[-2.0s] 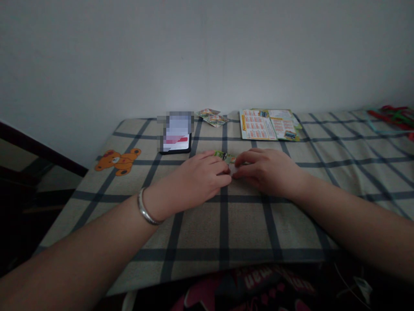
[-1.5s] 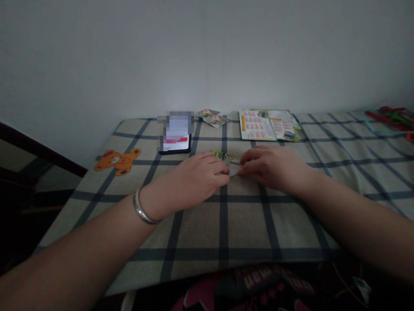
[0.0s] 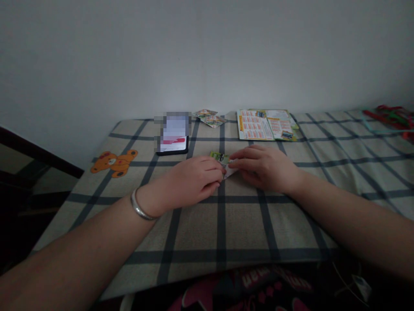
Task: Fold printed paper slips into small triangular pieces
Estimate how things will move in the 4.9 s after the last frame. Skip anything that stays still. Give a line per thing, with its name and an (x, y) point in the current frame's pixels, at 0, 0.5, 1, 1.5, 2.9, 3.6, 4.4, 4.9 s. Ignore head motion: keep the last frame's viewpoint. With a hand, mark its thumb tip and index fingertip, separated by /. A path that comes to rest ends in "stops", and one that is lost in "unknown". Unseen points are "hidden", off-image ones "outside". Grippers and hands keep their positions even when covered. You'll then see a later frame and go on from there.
left hand: (218, 184)/(224, 183) (216, 181)/(225, 179) (223, 179)/(220, 178) (220, 171)/(218, 174) (214, 163)/(221, 151) (213, 164)/(225, 158) (217, 176)/(224, 171) (214, 177)/(222, 173)
right hand: (242, 172)/(231, 168) (243, 166)/(236, 166) (234, 178)/(233, 176) (236, 172)/(233, 168) (244, 156)/(244, 156) (239, 162)/(238, 159) (242, 164)/(236, 163) (239, 167)/(235, 167)

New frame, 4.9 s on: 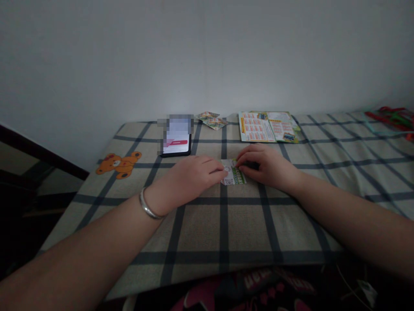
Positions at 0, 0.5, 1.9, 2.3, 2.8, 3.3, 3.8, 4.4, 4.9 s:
left hand: (217, 178)/(224, 175) (215, 178)/(220, 175) (215, 183)/(227, 187) (218, 188)/(233, 189) (218, 186)/(233, 189) (218, 186)/(233, 189) (218, 186)/(234, 187) stops
right hand: (241, 169)/(237, 169) (239, 174)/(236, 171) (240, 178)/(238, 177) (242, 170)/(240, 171) (236, 168)/(234, 170) (235, 167)/(235, 170) (235, 167)/(235, 169) (239, 176)/(236, 175) (238, 174)/(231, 173)

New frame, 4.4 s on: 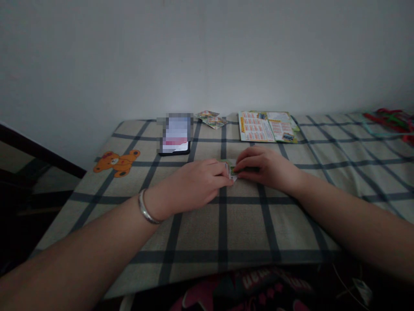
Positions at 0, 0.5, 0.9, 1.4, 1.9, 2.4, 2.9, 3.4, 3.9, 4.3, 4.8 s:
right hand: (239, 175)/(236, 174) (238, 173)/(231, 172) (237, 172)/(229, 170) (237, 172)/(230, 170) (242, 171)/(236, 172) (239, 169)/(233, 172) (239, 177)/(232, 179) (240, 179)/(232, 181) (246, 170)/(238, 173) (254, 163)/(244, 166) (252, 167)/(244, 169)

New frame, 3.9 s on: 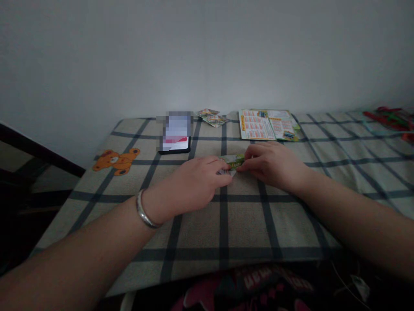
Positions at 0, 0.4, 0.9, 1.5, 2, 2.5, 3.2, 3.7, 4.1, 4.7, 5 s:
left hand: (216, 183)/(229, 182) (216, 181)/(229, 182) (212, 180)/(230, 182) (214, 181)/(227, 182) (204, 169)/(206, 171) (209, 168)/(204, 170) (222, 182)/(233, 176) (219, 174)/(221, 171) (220, 176)/(224, 169) (222, 177)/(223, 172) (217, 174)/(220, 173)
right hand: (247, 168)/(239, 171) (255, 161)/(245, 164) (253, 165)/(245, 167) (240, 178)/(233, 181) (241, 177)/(232, 181) (242, 177)/(232, 180) (253, 159)/(246, 161) (249, 161)/(238, 157) (245, 167)/(236, 168) (237, 172)/(233, 169) (237, 169)/(231, 168)

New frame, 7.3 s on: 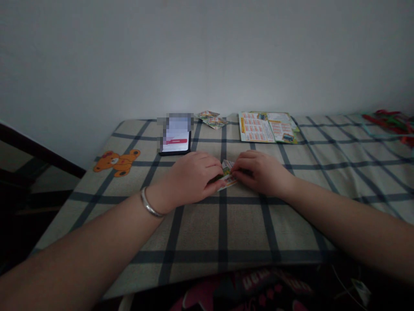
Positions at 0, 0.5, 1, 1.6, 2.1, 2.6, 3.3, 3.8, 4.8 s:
left hand: (226, 183)/(223, 176) (224, 178)/(219, 177) (222, 175)/(217, 178) (221, 174)/(217, 175) (220, 175)/(223, 174) (223, 179)/(226, 178) (220, 179)/(222, 180) (216, 179)/(221, 179) (210, 175)/(213, 180)
right hand: (235, 173)/(233, 175) (234, 174)/(234, 175) (232, 171)/(234, 173) (231, 170)/(235, 170) (233, 167)/(236, 168) (235, 167)/(235, 166) (239, 175)/(231, 177) (250, 172)/(240, 176) (262, 166)/(252, 173)

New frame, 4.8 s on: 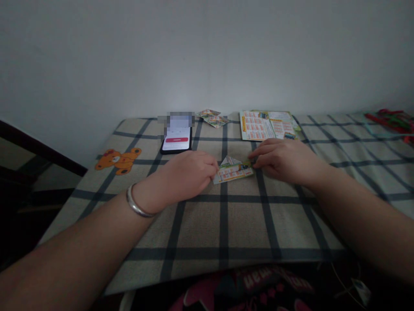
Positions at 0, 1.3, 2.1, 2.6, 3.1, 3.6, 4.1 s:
folded green and white printed paper slip: (232, 170) (229, 169) (225, 170) (232, 163) (231, 167) (231, 161) (231, 163)
left hand: (211, 173)/(215, 178) (216, 170)/(225, 152) (221, 161)/(225, 158) (222, 164)/(225, 166) (221, 166)/(222, 167) (215, 158)/(215, 159) (214, 157)/(215, 157)
right hand: (263, 164)/(253, 171) (247, 163)/(248, 162) (245, 164)/(245, 168) (244, 167)/(243, 168) (243, 172)/(242, 172) (250, 164)/(241, 163) (246, 166)/(241, 163)

